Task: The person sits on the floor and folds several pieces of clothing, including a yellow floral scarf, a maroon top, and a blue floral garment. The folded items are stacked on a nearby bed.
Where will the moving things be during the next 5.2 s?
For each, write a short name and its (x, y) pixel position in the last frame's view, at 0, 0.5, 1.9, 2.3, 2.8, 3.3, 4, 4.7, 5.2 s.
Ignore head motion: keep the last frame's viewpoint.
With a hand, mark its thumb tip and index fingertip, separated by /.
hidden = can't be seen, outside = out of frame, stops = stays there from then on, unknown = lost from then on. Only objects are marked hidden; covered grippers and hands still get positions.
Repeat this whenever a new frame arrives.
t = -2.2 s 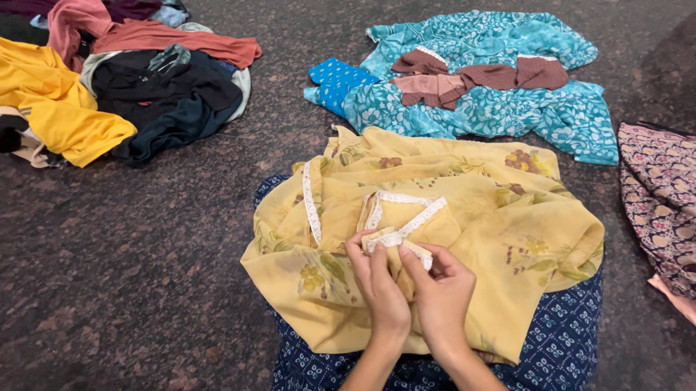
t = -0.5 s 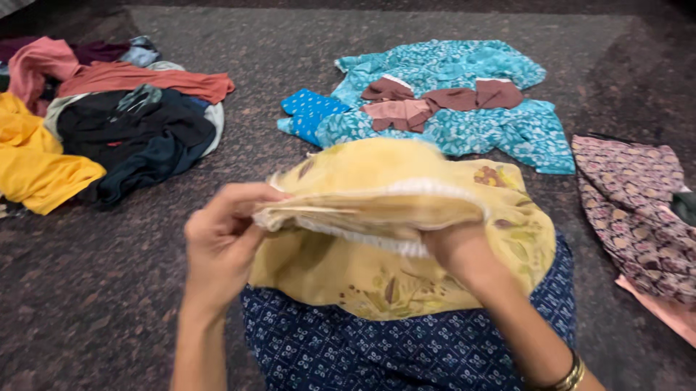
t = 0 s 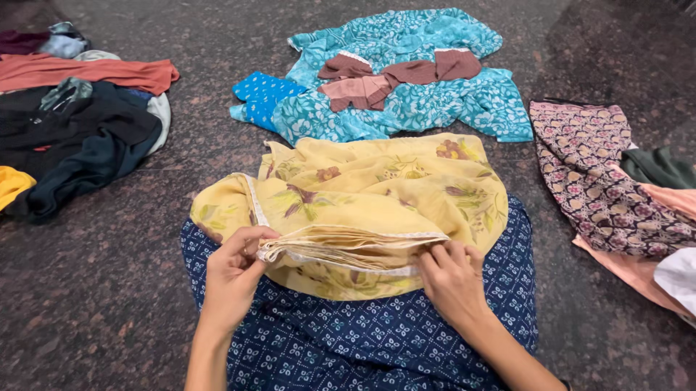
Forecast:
yellow floral scarf with white lace trim: (357, 217) (356, 216) (356, 216) (359, 218) (362, 213) stops
left hand: (271, 254)/(275, 237) (279, 249)/(282, 231) (312, 238)/(323, 219) (308, 233)/(312, 213) (311, 214)/(311, 195) (308, 202)/(305, 188) (303, 205)/(298, 189) (297, 226)/(300, 207) (293, 236)/(294, 216)
right hand: (423, 265)/(423, 255) (431, 255)/(433, 243) (431, 244)/(428, 226) (444, 228)/(444, 220) (458, 241)/(457, 229) (459, 237)/(459, 235) (443, 251)/(448, 233) (464, 223)/(470, 217) (428, 250)/(423, 236)

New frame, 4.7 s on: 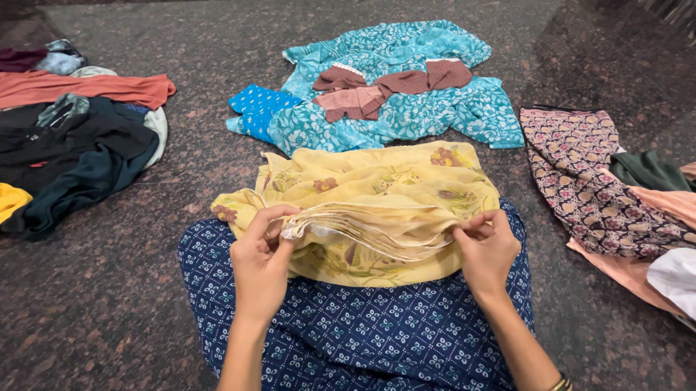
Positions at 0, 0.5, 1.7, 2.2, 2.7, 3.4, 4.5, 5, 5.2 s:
yellow floral scarf with white lace trim: (363, 213) (362, 212) (370, 210) (353, 138) outside outside outside outside outside
left hand: (295, 232)/(297, 212) (290, 241)/(292, 222) (265, 215)/(267, 193) outside unknown
right hand: (460, 226)/(466, 220) (425, 253)/(420, 240) (472, 196)/(483, 189) (480, 9)/(484, 1) outside unknown

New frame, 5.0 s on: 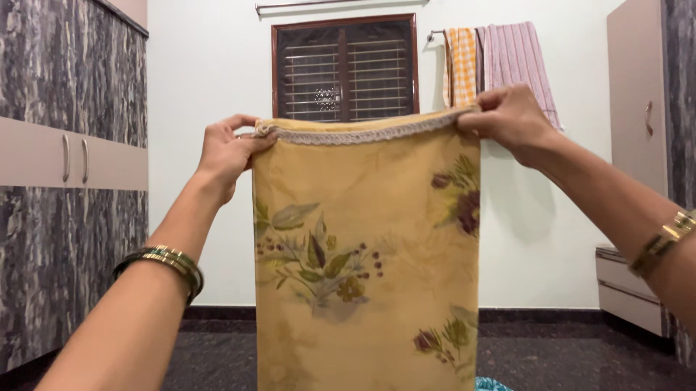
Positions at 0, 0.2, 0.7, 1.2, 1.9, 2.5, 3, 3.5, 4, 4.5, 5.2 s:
yellow floral scarf with white lace trim: (365, 255) (368, 282) outside outside outside outside (362, 378) (375, 302) (395, 345) (389, 336) (376, 390)
left hand: (275, 136)/(271, 127) (266, 175)/(266, 165) (320, 281)/(309, 273) outside outside outside (277, 246)/(270, 244) (296, 176)/(285, 171) (315, 288)/(322, 266) (310, 220)/(313, 222) (297, 287)/(300, 281)
right hand: (460, 124)/(463, 122) (482, 169)/(478, 140) (436, 254)/(424, 244) (450, 375)/(431, 369) outside outside (436, 244)/(423, 244) (448, 165)/(440, 174) (442, 184)/(440, 197) (455, 214)/(442, 215) (437, 226)/(432, 234)

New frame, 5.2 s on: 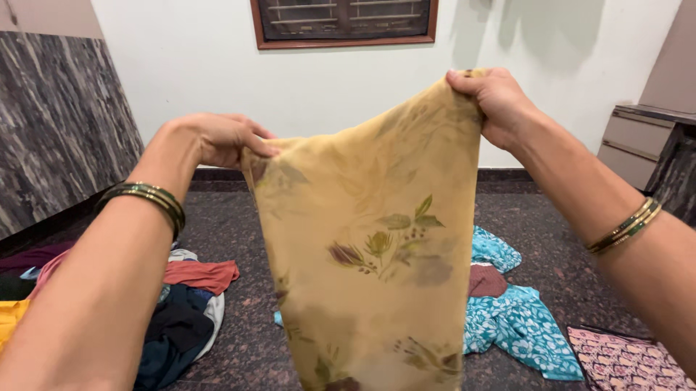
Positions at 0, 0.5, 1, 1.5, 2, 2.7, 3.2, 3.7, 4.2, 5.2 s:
yellow floral scarf with white lace trim: (370, 250) (362, 261) (340, 245) (338, 261) (317, 247) (327, 234) (301, 238) (268, 256) (198, 345) outside
left hand: (282, 151)/(286, 146) (281, 138)/(284, 119) (262, 148)/(262, 143) (245, 136)/(231, 108) (226, 124)/(222, 125) (229, 141)/(233, 121) (179, 135)/(180, 121) (139, 119)/(145, 112) outside outside
right hand: (452, 71)/(445, 84) (444, 98)/(435, 112) (428, 121)/(418, 136) (413, 103)/(422, 125) (394, 115)/(387, 125) (394, 141)/(390, 119) (363, 126)/(370, 112) (338, 118)/(341, 111) outside outside

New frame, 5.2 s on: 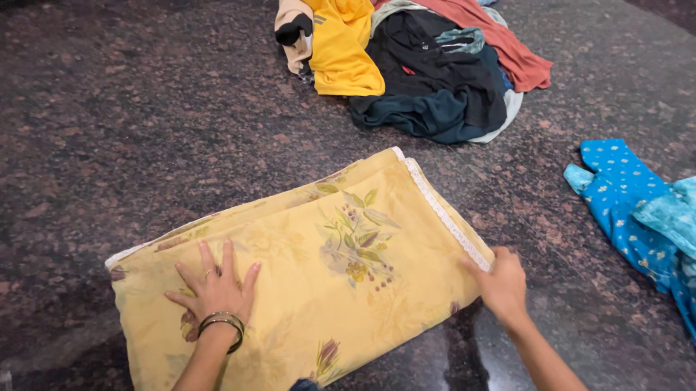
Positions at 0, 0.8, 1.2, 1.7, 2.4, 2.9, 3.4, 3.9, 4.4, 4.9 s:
yellow floral scarf with white lace trim: (304, 272) (304, 271) (250, 273) (218, 278) (215, 267) (231, 269) (293, 267) (293, 264) (280, 262) (276, 248)
left hand: (256, 266)/(227, 240) (335, 301)/(319, 258) (320, 279)/(307, 251) (270, 258)/(222, 235) (251, 260)/(202, 234) (169, 304)/(136, 304) (363, 257)/(323, 229) (357, 336)/(336, 280) (222, 299)/(234, 273) (214, 316)/(229, 303)
right hand: (464, 259)/(488, 250) (443, 241)/(436, 243) (356, 241)/(353, 217) (281, 293)/(283, 262) (246, 238)/(246, 208) (250, 274)/(255, 232) (329, 303)/(327, 272) (356, 278)/(372, 271) (373, 289)/(372, 257) (393, 267)/(379, 251)

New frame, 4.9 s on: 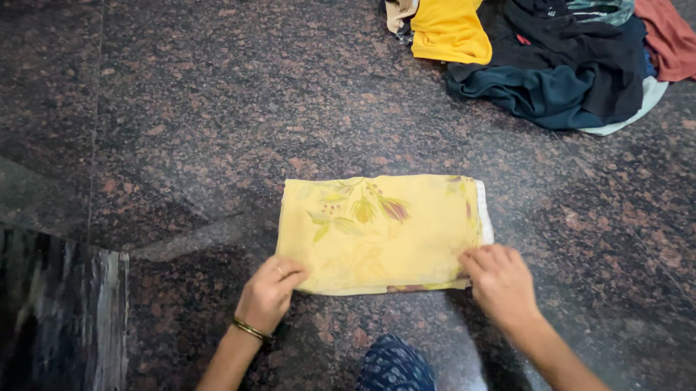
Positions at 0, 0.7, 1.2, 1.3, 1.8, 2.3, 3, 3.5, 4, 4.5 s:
yellow floral scarf with white lace trim: (381, 234) (396, 252) (471, 317) (471, 317) (471, 317) hidden hidden hidden hidden hidden
left hand: (291, 278)/(307, 269) (357, 275)/(333, 241) unknown
right hand: (478, 268)/(465, 248) (422, 297)/(431, 249) (608, 383)/(606, 352) outside outside outside outside unknown

